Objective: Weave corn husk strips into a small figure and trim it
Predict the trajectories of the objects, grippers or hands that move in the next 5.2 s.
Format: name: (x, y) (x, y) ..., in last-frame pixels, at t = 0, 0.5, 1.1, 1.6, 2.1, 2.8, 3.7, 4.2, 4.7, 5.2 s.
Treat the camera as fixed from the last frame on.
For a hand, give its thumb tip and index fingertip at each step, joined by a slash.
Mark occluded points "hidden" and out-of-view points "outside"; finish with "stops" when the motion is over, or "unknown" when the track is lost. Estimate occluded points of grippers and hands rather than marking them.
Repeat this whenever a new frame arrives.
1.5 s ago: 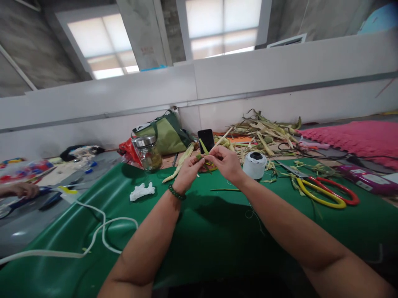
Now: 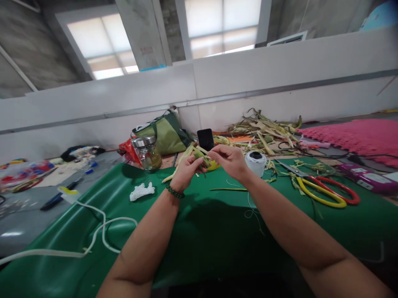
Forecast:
woven corn husk strip figure: (201, 155) (203, 156) (206, 162) (206, 164) (207, 167) (203, 166) (210, 167) (210, 166) (211, 165) (208, 164)
left hand: (208, 158)/(207, 163) (206, 158)/(205, 167) (213, 168)/(211, 175) (214, 173)/(213, 180) (215, 181)/(212, 187) (216, 174)/(211, 181) (223, 180)/(221, 183) (221, 172)/(223, 175) (219, 170)/(223, 179) (217, 178)/(216, 181)
right hand: (207, 154)/(207, 158) (209, 158)/(211, 163) (210, 163)/(216, 168) (214, 168)/(215, 172) (211, 170)/(213, 172) (204, 167)/(204, 169) (204, 168)/(205, 170) (209, 156)/(214, 162) (221, 138)/(225, 147) (203, 166)/(204, 171)

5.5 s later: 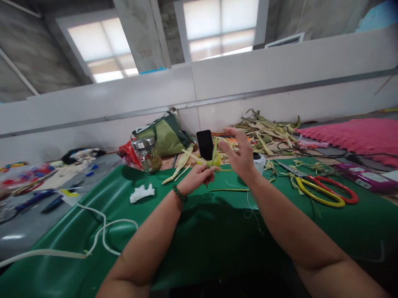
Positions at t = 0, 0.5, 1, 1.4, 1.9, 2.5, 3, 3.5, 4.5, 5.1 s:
woven corn husk strip figure: (209, 164) (211, 163) (203, 161) (203, 161) (207, 165) (209, 164) (204, 163) (200, 160) (191, 153) (193, 153)
left hand: (219, 170)/(214, 181) (213, 161)/(211, 176) (207, 156)/(210, 165) (211, 163)/(207, 169) (218, 170)/(214, 173) (217, 171)/(215, 176) (214, 170)/(210, 179) (211, 160)/(212, 169) (198, 151)/(195, 151) (200, 152)/(199, 149)
right hand: (216, 144)/(214, 142) (211, 152)/(222, 161) (213, 165)/(218, 169) (215, 161)/(220, 165) (209, 159)/(212, 162) (208, 155)/(216, 164) (206, 164)/(206, 167) (210, 152)/(208, 150) (222, 138)/(218, 142) (200, 166)/(205, 174)

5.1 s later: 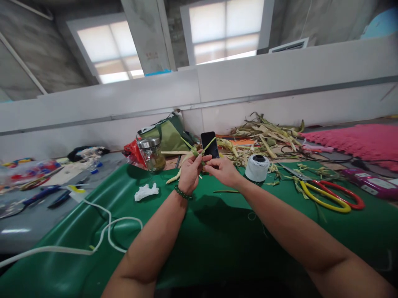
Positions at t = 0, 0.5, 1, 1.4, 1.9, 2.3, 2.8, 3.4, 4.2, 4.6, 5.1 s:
woven corn husk strip figure: (198, 154) (194, 153) (194, 152) (205, 156) (204, 158) (204, 157) (213, 165) (213, 165) (209, 154) (208, 161) (207, 163)
left hand: (205, 153)/(203, 150) (192, 147)/(195, 148) (195, 149)/(195, 149) (209, 155)/(209, 156) (202, 150)/(208, 156) (209, 155)/(208, 161) (220, 167)/(217, 169) (218, 172)/(219, 172) (203, 154)/(206, 159) (213, 164)/(211, 165) (213, 163)/(211, 169)
right hand: (204, 167)/(209, 175) (211, 169)/(218, 175) (206, 171)/(212, 178) (211, 152)/(214, 155) (216, 148)/(220, 153) (223, 144)/(224, 146) (214, 154)/(220, 160) (210, 164)/(211, 167) (215, 149)/(219, 153) (208, 158)/(212, 160) (210, 154)/(214, 163)

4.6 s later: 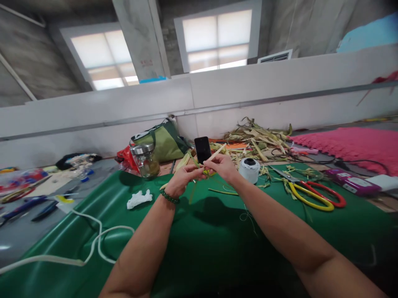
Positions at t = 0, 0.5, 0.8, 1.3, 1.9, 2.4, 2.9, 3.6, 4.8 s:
left hand: (206, 168)/(205, 170) (206, 168)/(204, 174) (206, 169)/(203, 175) (205, 168)/(201, 172) (198, 168)/(201, 155) (200, 158)/(207, 171) (210, 173)/(209, 177) (204, 169)/(202, 165) (202, 164)/(200, 162)
right hand: (201, 163)/(206, 165) (203, 159)/(207, 167) (204, 158)/(208, 166) (220, 140)/(221, 153) (207, 158)/(209, 161) (204, 158)/(203, 161) (205, 152)/(208, 164) (202, 172)/(202, 176) (195, 175)/(199, 185)

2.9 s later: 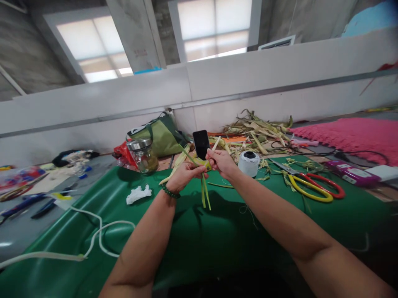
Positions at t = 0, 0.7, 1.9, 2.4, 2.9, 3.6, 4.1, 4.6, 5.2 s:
woven corn husk strip figure: (203, 164) (197, 160) (195, 158) (196, 156) (207, 160) (197, 156) (194, 158) (180, 152) (203, 169)
left hand: (209, 167)/(208, 171) (202, 163)/(201, 159) (201, 158)/(199, 157) (200, 159)/(201, 153) (194, 161)/(202, 158) (200, 155)/(200, 155) (199, 155)/(198, 157) (184, 149)/(182, 152) (202, 174)/(205, 176)
right hand: (204, 146)/(207, 158) (201, 167)/(201, 170) (193, 170)/(198, 179) (196, 167)/(198, 172) (207, 163)/(210, 169) (196, 165)/(201, 173) (195, 168)/(196, 178) (190, 174)/(195, 185) (206, 158)/(203, 156)

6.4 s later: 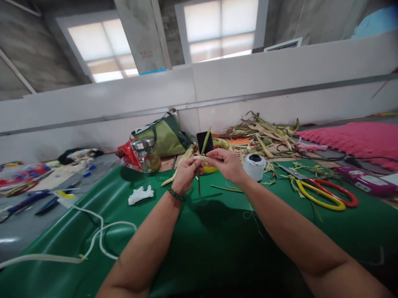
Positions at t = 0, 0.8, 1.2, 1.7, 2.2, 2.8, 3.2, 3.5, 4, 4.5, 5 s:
left hand: (205, 159)/(204, 162) (206, 162)/(203, 163) (209, 165)/(206, 164) (203, 161)/(201, 160) (207, 165)/(203, 169) (208, 159)/(205, 169) (207, 163)/(204, 173) (204, 168)/(204, 174) (203, 171)/(200, 176) (205, 168)/(201, 171) (209, 164)/(204, 167)
right hand: (205, 160)/(205, 159) (199, 172)/(196, 174) (199, 166)/(200, 169) (206, 157)/(211, 161) (205, 161)/(205, 162) (206, 159)/(210, 160) (213, 149)/(210, 153) (205, 164)/(206, 167) (204, 168)/(204, 170) (202, 165)/(202, 168) (204, 162)/(205, 164)

